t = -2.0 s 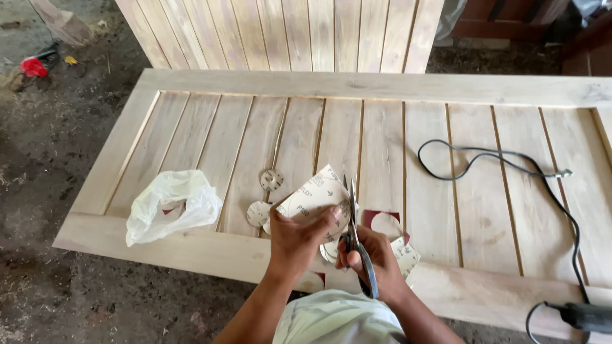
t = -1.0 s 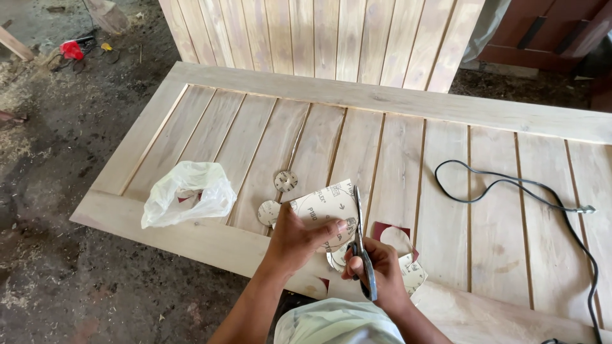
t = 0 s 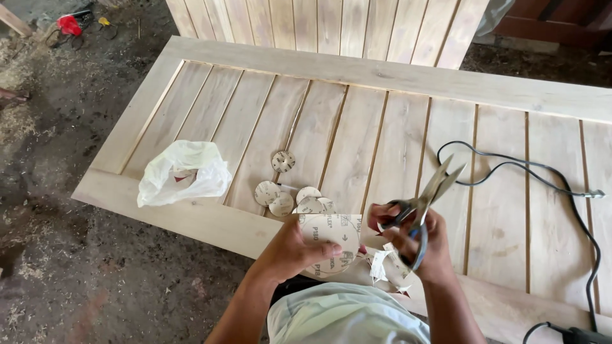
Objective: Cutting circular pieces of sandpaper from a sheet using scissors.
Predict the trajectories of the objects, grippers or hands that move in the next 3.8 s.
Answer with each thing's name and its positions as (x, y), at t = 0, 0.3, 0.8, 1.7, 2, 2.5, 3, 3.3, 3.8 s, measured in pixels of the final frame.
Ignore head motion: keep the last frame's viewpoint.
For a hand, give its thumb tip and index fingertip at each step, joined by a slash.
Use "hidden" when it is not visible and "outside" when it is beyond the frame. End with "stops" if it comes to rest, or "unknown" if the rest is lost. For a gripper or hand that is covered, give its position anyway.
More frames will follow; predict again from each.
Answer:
metal scissors with dark handles: (420, 207) (399, 211) (351, 233) (356, 230) (356, 233) (358, 228) (352, 231) (352, 232) (358, 231)
round-cut P180 sandpaper piece: (330, 242) (325, 240) (315, 213) (322, 211) (320, 213) (316, 210) (313, 217) (305, 220) (306, 217)
left hand: (338, 253)/(339, 232) (331, 247)/(330, 225) (321, 214)/(318, 201) (329, 210)/(321, 201) (328, 211)/(321, 200) (316, 203)/(315, 198) (316, 208)/(317, 207) (311, 212)/(311, 209) (313, 211)/(315, 205)
right hand: (384, 230)/(390, 215) (375, 228)/(379, 220) (350, 273)/(339, 242) (351, 261)/(349, 251) (354, 263)/(351, 252) (354, 259)/(358, 255) (351, 256)/(348, 252) (353, 261)/(351, 253) (357, 257)/(358, 252)

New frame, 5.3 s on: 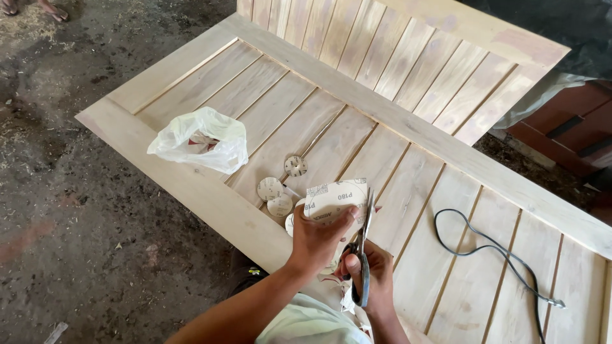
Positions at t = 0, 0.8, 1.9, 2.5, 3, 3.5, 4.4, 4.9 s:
metal scissors with dark handles: (362, 239) (367, 245) (365, 249) (367, 255) (368, 253) (368, 253) (367, 257) (363, 261)
round-cut P180 sandpaper piece: (337, 205) (340, 212) (340, 217) (344, 221) (343, 220) (339, 219) (335, 228) (330, 233)
left hand: (356, 209)/(355, 206) (355, 218)/(354, 214) (352, 230)/(351, 218) (354, 234)/(355, 225) (355, 233)/(353, 220) (353, 235)/(351, 223) (348, 235)/(345, 231) (344, 247)/(330, 231)
right hand: (350, 257)/(343, 261) (360, 266)/(353, 261) (358, 276)/(351, 271) (359, 280)/(347, 253) (361, 281)/(351, 267) (362, 285)/(353, 273) (364, 289)/(355, 281) (360, 297)/(352, 286)

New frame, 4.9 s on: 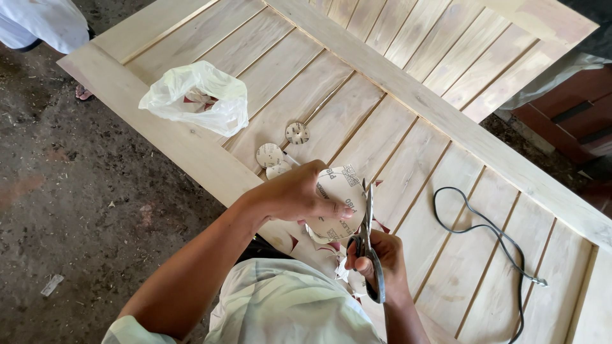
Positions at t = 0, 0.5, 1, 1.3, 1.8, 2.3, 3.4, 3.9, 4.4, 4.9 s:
metal scissors with dark handles: (366, 232) (364, 234) (429, 208) (391, 204) (375, 209) (374, 207) (380, 210) (379, 211) stops
round-cut P180 sandpaper piece: (336, 203) (334, 211) (374, 195) (356, 174) (354, 171) (357, 173) (359, 179) (356, 176) stops
left hand: (350, 217)/(335, 200) (343, 231)/(336, 212) (364, 209)/(364, 197) (367, 180)/(366, 177) (370, 176)/(366, 171) (371, 176)/(368, 167) (371, 185)/(369, 176) (367, 188)/(365, 175) (365, 180)/(361, 187) (365, 181)/(364, 187)
right hand: (363, 267)/(352, 255) (360, 262)/(354, 255) (391, 211)/(393, 215) (374, 221)/(370, 210) (366, 241)/(353, 220) (365, 238)/(350, 223) (370, 241)/(355, 226) (371, 245)/(356, 228) (366, 247)/(356, 226) (367, 243)/(355, 234)

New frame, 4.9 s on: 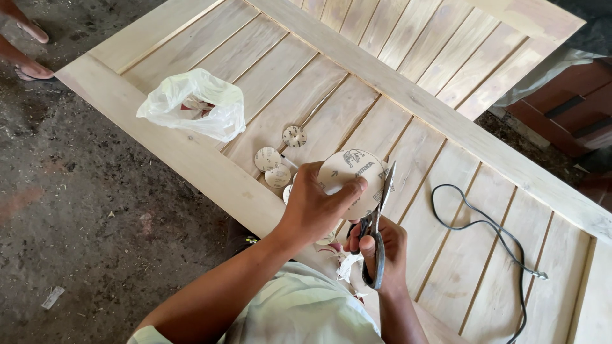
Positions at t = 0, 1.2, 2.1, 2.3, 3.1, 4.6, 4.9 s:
metal scissors with dark handles: (376, 216) (372, 221) (371, 228) (369, 229) (363, 235) (425, 219) (499, 254)
round-cut P180 sandpaper piece: (351, 183) (345, 189) (334, 200) (333, 206) (331, 214) (386, 232) (420, 224)
left hand: (362, 183)/(361, 189) (357, 192)/(352, 195) (345, 204)/(337, 200) (343, 211)/(332, 210) (334, 226)/(326, 220) (355, 254)/(353, 232) (371, 240)/(373, 220)
right hand: (366, 244)/(355, 236) (363, 251)/(354, 242) (368, 257)/(357, 247) (369, 259)/(356, 246) (367, 270)/(352, 253) (415, 248)/(394, 239) (474, 250)/(458, 249)

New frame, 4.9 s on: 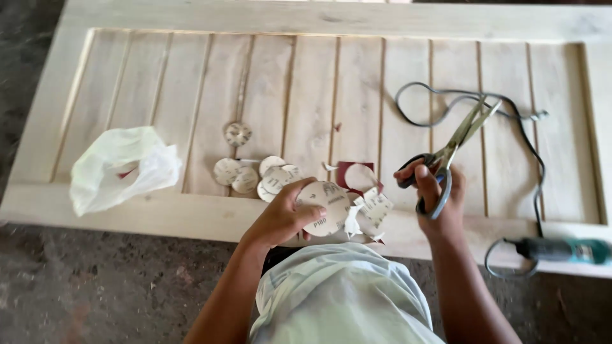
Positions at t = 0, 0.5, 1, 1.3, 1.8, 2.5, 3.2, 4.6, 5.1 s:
metal scissors with dark handles: (447, 155) (400, 196) (405, 194) (384, 189) (348, 177) (335, 180) (329, 183) stops
square sandpaper piece with traced circle: (375, 207) (375, 207) (375, 207) (366, 217) (287, 153) (296, 157) (286, 156) (288, 160) (290, 166)
left hand: (325, 212)/(323, 185) (319, 202)/(299, 186) (298, 207)/(288, 196) (364, 207)/(358, 180) (285, 145)/(284, 143) (314, 160)/(300, 159) (299, 152)/(289, 148) (297, 164)/(292, 156) (297, 178)/(293, 163)
right hand: (420, 168)/(410, 170) (382, 209)/(405, 204) (394, 204)/(403, 202) (384, 212)/(389, 202) (356, 219)/(327, 186) (339, 223)/(326, 212) (330, 219)/(322, 213) (336, 216)/(328, 207) (336, 220)/(324, 206)

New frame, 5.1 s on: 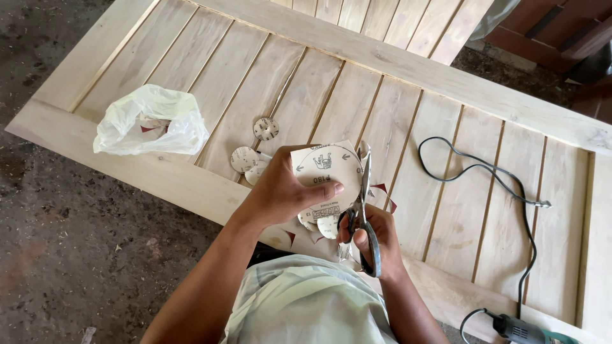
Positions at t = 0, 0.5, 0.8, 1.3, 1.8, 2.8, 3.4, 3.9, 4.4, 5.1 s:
metal scissors with dark handles: (361, 205) (360, 209) (361, 206) (363, 208) (360, 209) (358, 217) (355, 222) (347, 203) (348, 197) (353, 195)
square sandpaper piece with traced circle: (327, 180) (324, 186) (322, 185) (326, 190) (325, 190) (317, 199) (313, 200) (308, 174) (315, 169) (319, 171)
left hand: (340, 190)/(339, 176) (334, 200)/(335, 183) (333, 199)/(334, 183) (337, 195)/(335, 185) (332, 195)/(329, 183) (324, 198)/(312, 177) (321, 200)/(310, 181) (324, 187)/(317, 170) (337, 178)/(335, 173) (340, 178)/(339, 173)
right hand: (361, 239)/(345, 226) (360, 242)/(343, 227) (358, 239)/(350, 230) (361, 242)/(345, 204) (359, 243)/(347, 229) (354, 251)/(350, 229) (357, 259)/(348, 241) (331, 234)/(339, 223) (336, 242)/(330, 195) (347, 243)/(335, 209)

